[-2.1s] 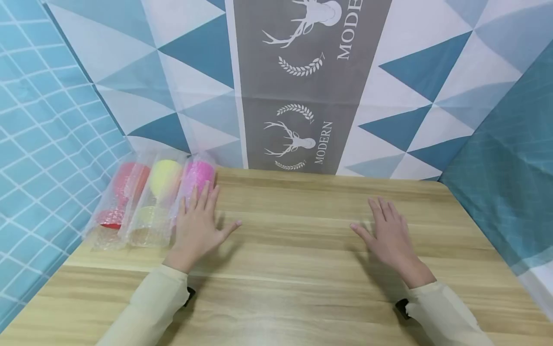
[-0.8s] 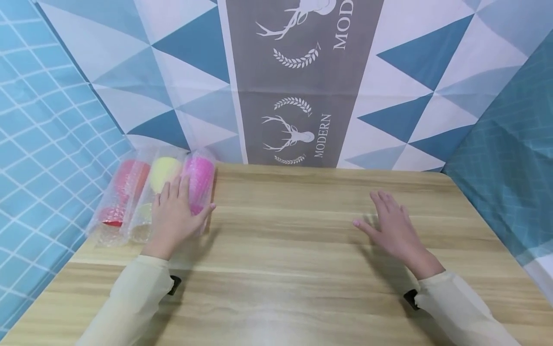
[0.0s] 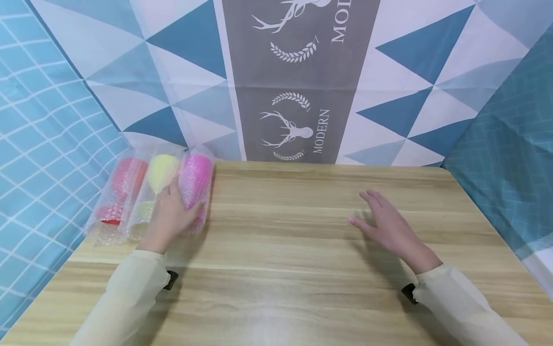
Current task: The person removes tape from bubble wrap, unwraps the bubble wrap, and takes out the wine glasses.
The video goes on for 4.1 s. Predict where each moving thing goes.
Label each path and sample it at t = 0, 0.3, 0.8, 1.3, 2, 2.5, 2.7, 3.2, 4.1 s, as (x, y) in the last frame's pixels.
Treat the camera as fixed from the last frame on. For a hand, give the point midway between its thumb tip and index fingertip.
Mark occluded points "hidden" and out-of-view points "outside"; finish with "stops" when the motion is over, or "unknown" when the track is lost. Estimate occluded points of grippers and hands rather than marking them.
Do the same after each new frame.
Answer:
pink wine glass: (195, 185) (195, 186) (201, 188) (217, 193) (240, 204) (257, 213) (264, 215) (282, 224) (295, 230)
clear bubble wrap sheet: (194, 191) (194, 191) (200, 193) (217, 199) (239, 210) (256, 218) (263, 221) (281, 230) (295, 238)
left hand: (180, 189) (180, 192) (187, 195) (203, 202) (229, 215) (245, 225) (251, 229) (271, 240) (288, 248)
right hand: (353, 206) (353, 210) (348, 213) (343, 212) (339, 217) (336, 219) unknown

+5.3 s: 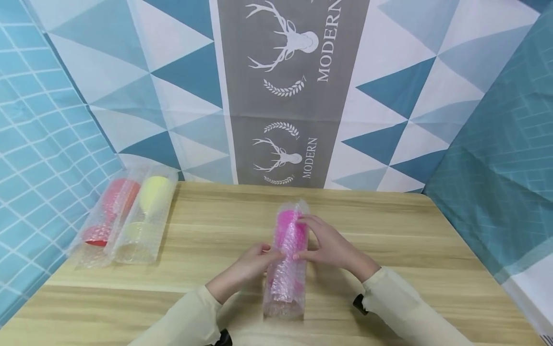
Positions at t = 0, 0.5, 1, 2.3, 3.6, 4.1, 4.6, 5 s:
pink wine glass: (289, 250) (278, 247) stops
clear bubble wrap sheet: (287, 260) (276, 258) (272, 254) (276, 256) stops
left hand: (273, 256) (263, 252) (264, 247) (268, 252) stops
right hand: (290, 239) (281, 237) (280, 236) (270, 221) (277, 228) (274, 229) (280, 228) (281, 228)

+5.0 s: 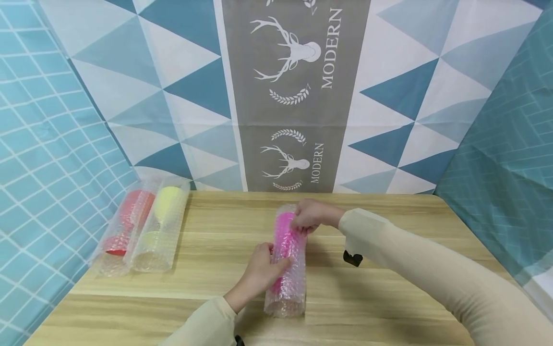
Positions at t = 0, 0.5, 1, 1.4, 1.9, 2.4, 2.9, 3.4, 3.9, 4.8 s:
pink wine glass: (286, 250) (287, 251) (288, 252) (290, 252) (293, 251) (296, 247) (296, 242) stops
clear bubble wrap sheet: (287, 259) (288, 260) (288, 261) (290, 261) (293, 262) (296, 258) (297, 255) (299, 254) (303, 255) (305, 256)
right hand: (291, 232) (295, 232) (296, 233) (302, 231) (308, 234) (316, 227) (322, 224) (328, 224) (336, 237) (309, 241)

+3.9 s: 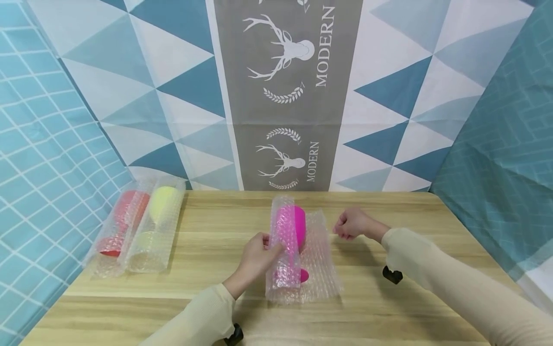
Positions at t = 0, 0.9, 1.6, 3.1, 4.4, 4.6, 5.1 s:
clear bubble wrap sheet: (298, 254) (300, 255) (300, 254) (299, 255) (295, 253) (291, 254) (282, 255)
left hand: (273, 247) (275, 247) (274, 248) (267, 242) (293, 243) (281, 248) (258, 257)
right hand: (332, 235) (304, 240) (322, 249) (323, 262) stops

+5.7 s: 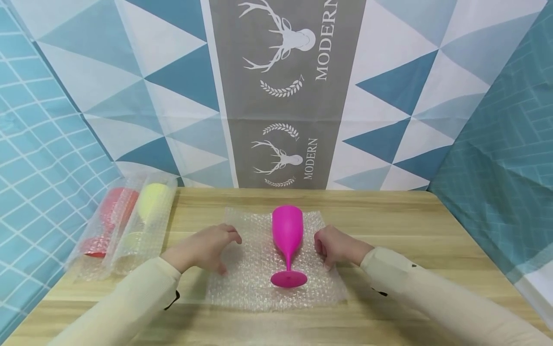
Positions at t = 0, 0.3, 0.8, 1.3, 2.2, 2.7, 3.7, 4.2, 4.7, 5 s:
left hand: (226, 261) (224, 268) (224, 268) (221, 273) (217, 273) (220, 274) (216, 272) stops
right hand: (321, 264) (320, 264) (320, 264) (319, 265) (319, 250) (311, 237) (291, 215) (290, 203) (281, 214) (282, 214)

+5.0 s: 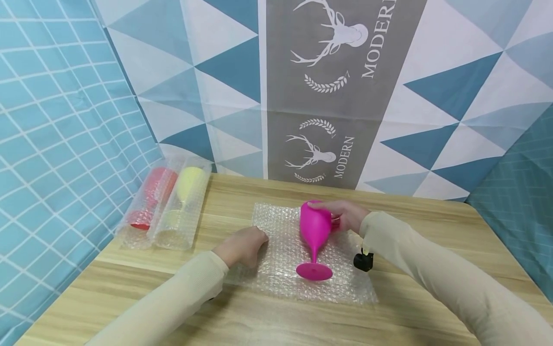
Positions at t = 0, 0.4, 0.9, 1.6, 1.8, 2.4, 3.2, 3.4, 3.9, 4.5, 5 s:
pink wine glass: (315, 236) (314, 237) (314, 236) (310, 241) (312, 235) (320, 194) (355, 156) (362, 155) (369, 167) (372, 170) (374, 174)
right hand: (313, 210) (310, 213) (310, 219) (302, 224) (306, 217) (318, 194) (354, 155) (360, 154) (370, 159) (373, 161) (376, 164)

